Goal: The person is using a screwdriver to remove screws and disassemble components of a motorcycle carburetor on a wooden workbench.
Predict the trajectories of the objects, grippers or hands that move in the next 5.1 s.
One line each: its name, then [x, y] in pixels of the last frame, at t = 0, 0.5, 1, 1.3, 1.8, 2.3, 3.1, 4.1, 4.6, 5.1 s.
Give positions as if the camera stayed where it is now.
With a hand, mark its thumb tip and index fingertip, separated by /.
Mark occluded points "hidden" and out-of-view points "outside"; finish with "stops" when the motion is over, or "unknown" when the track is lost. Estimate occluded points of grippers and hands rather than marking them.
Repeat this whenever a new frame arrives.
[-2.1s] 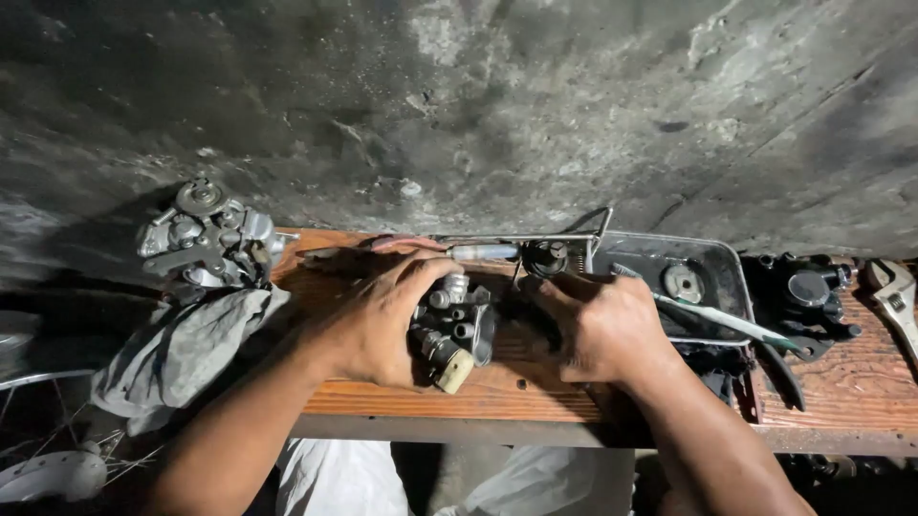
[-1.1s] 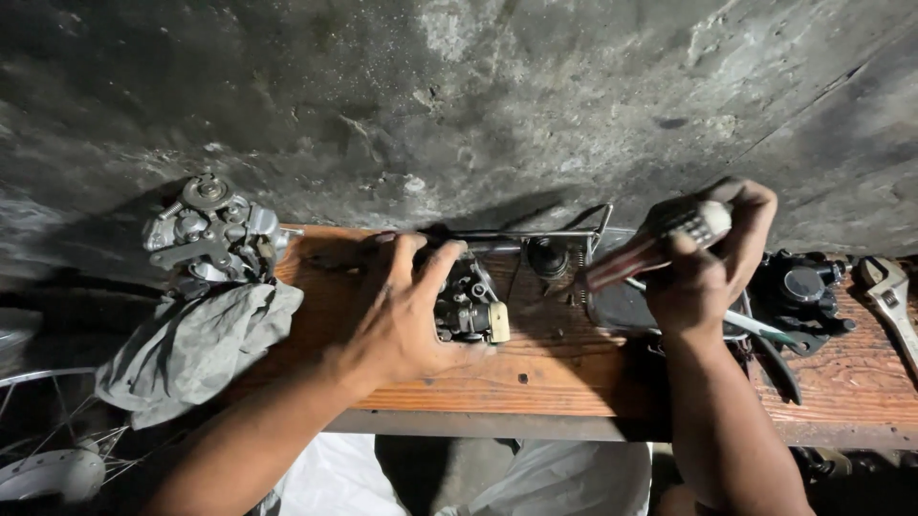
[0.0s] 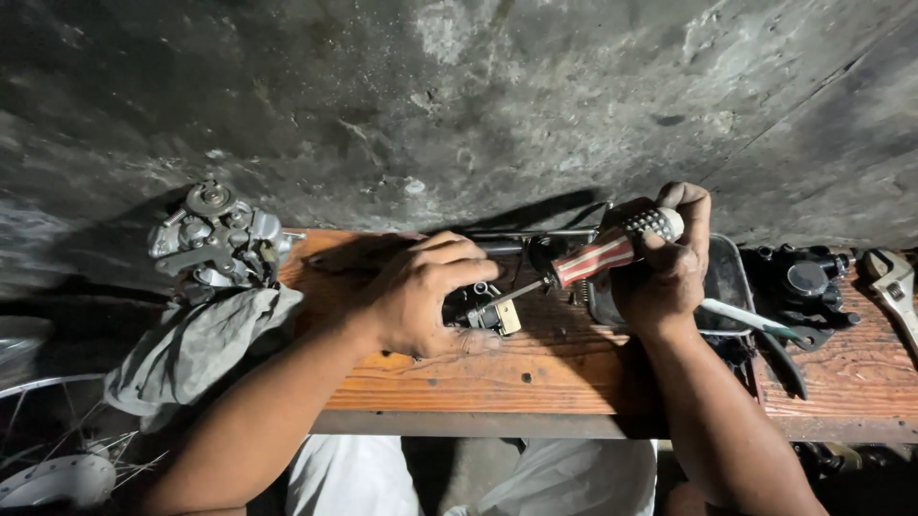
right hand: [645, 227]/[667, 201] [643, 233]/[668, 204] [642, 230]/[663, 201] [640, 228]/[660, 204] [642, 231]/[663, 204] [624, 229]/[628, 222] [660, 219]/[631, 220] [650, 266]/[657, 198] [643, 248]/[642, 202] [671, 210]/[618, 208]

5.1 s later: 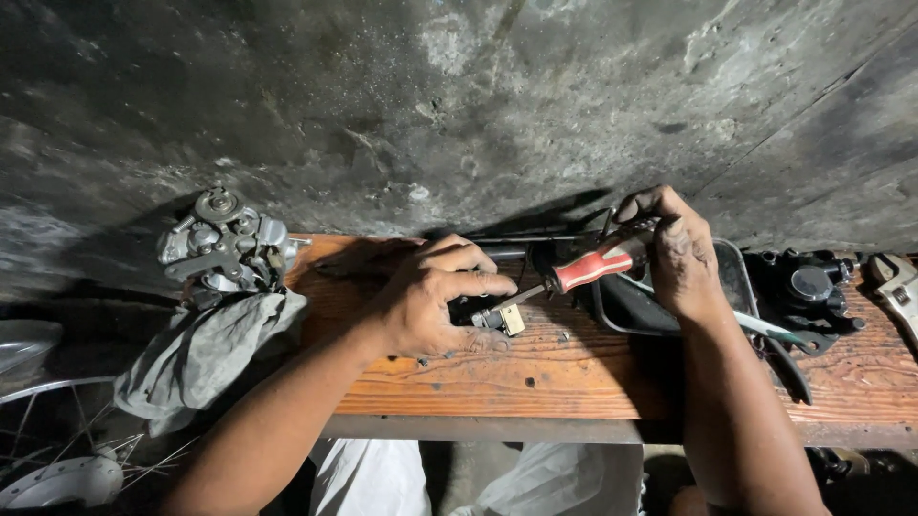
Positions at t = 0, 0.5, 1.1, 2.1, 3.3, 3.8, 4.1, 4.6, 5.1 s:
right hand: [674, 217]/[621, 214] [653, 256]/[639, 206] [653, 261]/[637, 209] [650, 241]/[648, 203] [644, 273]/[646, 206] [643, 243]/[635, 208] [638, 273]/[646, 206] [644, 259]/[646, 207] [650, 235]/[633, 220]

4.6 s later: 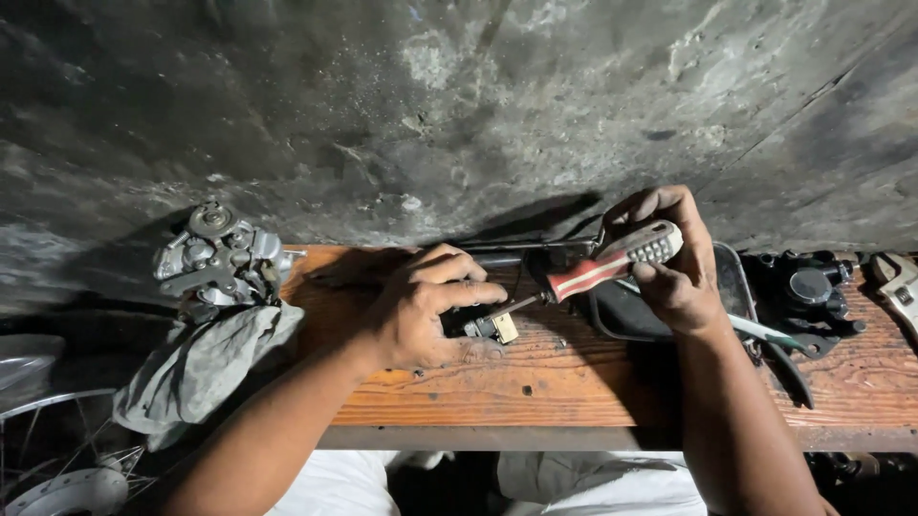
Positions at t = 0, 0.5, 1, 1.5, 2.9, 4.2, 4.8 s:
right hand: [637, 265]/[639, 212] [642, 241]/[627, 225] [636, 251]/[630, 217] [640, 251]/[630, 222] [637, 252]/[632, 212] [638, 269]/[638, 217] [630, 229]/[618, 212]

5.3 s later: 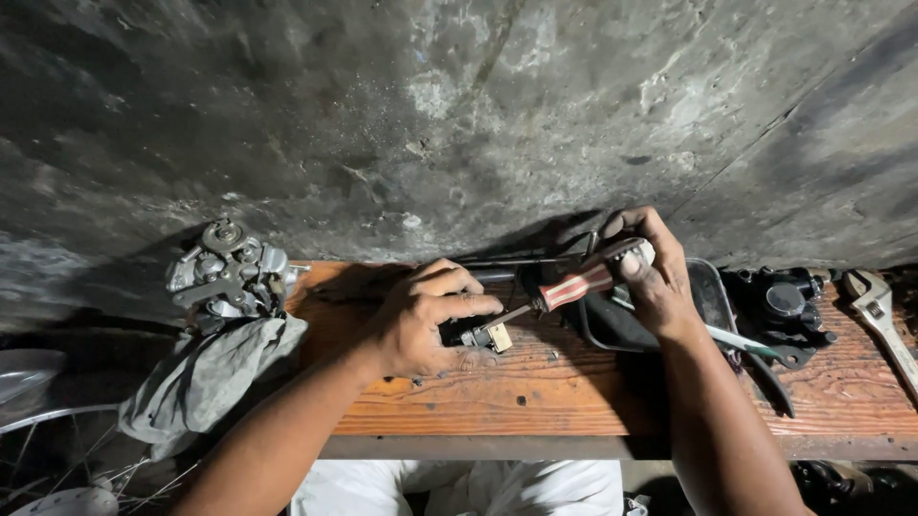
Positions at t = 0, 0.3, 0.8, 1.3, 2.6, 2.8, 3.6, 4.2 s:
right hand: [622, 254]/[610, 232] [620, 280]/[625, 225] [622, 261]/[609, 233] [631, 251]/[604, 244] [622, 261]/[624, 227] [613, 274]/[624, 228] [611, 251]/[611, 231] [607, 254]/[606, 232]

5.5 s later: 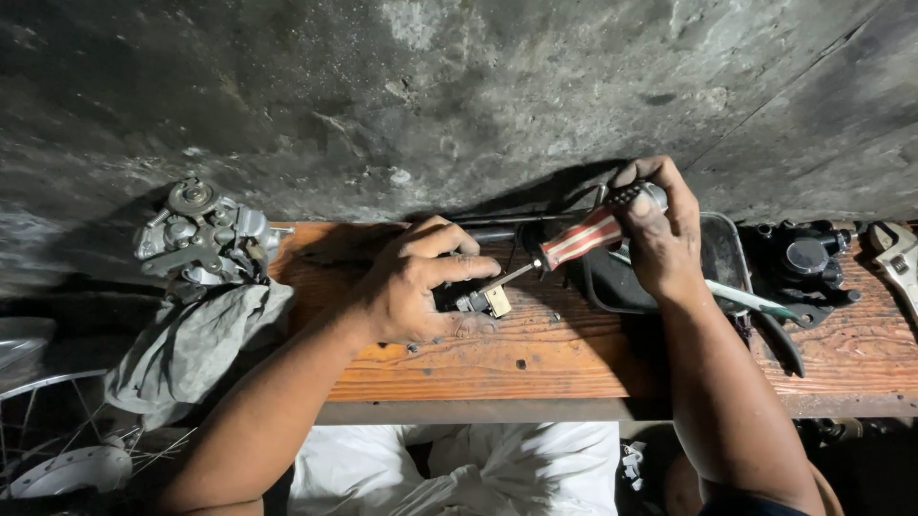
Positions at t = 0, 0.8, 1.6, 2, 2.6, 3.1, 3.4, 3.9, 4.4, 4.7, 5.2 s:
right hand: [618, 196]/[620, 180] [623, 216]/[635, 176] [637, 242]/[636, 178] [630, 236]/[637, 178] [632, 230]/[638, 179] [637, 214]/[635, 178] [616, 215]/[613, 183] [640, 235]/[630, 182] [636, 233]/[640, 178] [641, 198]/[615, 184] [631, 210]/[618, 184]

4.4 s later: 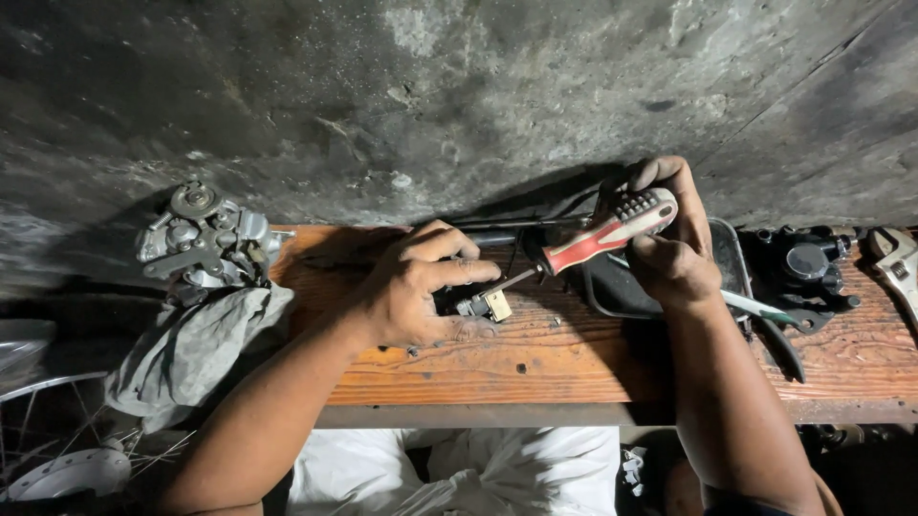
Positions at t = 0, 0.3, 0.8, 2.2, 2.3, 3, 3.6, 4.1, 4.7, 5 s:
right hand: [636, 238]/[640, 183] [641, 203]/[615, 189] [631, 214]/[619, 189] [641, 219]/[640, 179] [635, 241]/[638, 182] [637, 240]/[634, 184] [636, 251]/[641, 182] [632, 242]/[643, 183] [631, 229]/[630, 191] [636, 233]/[626, 191]

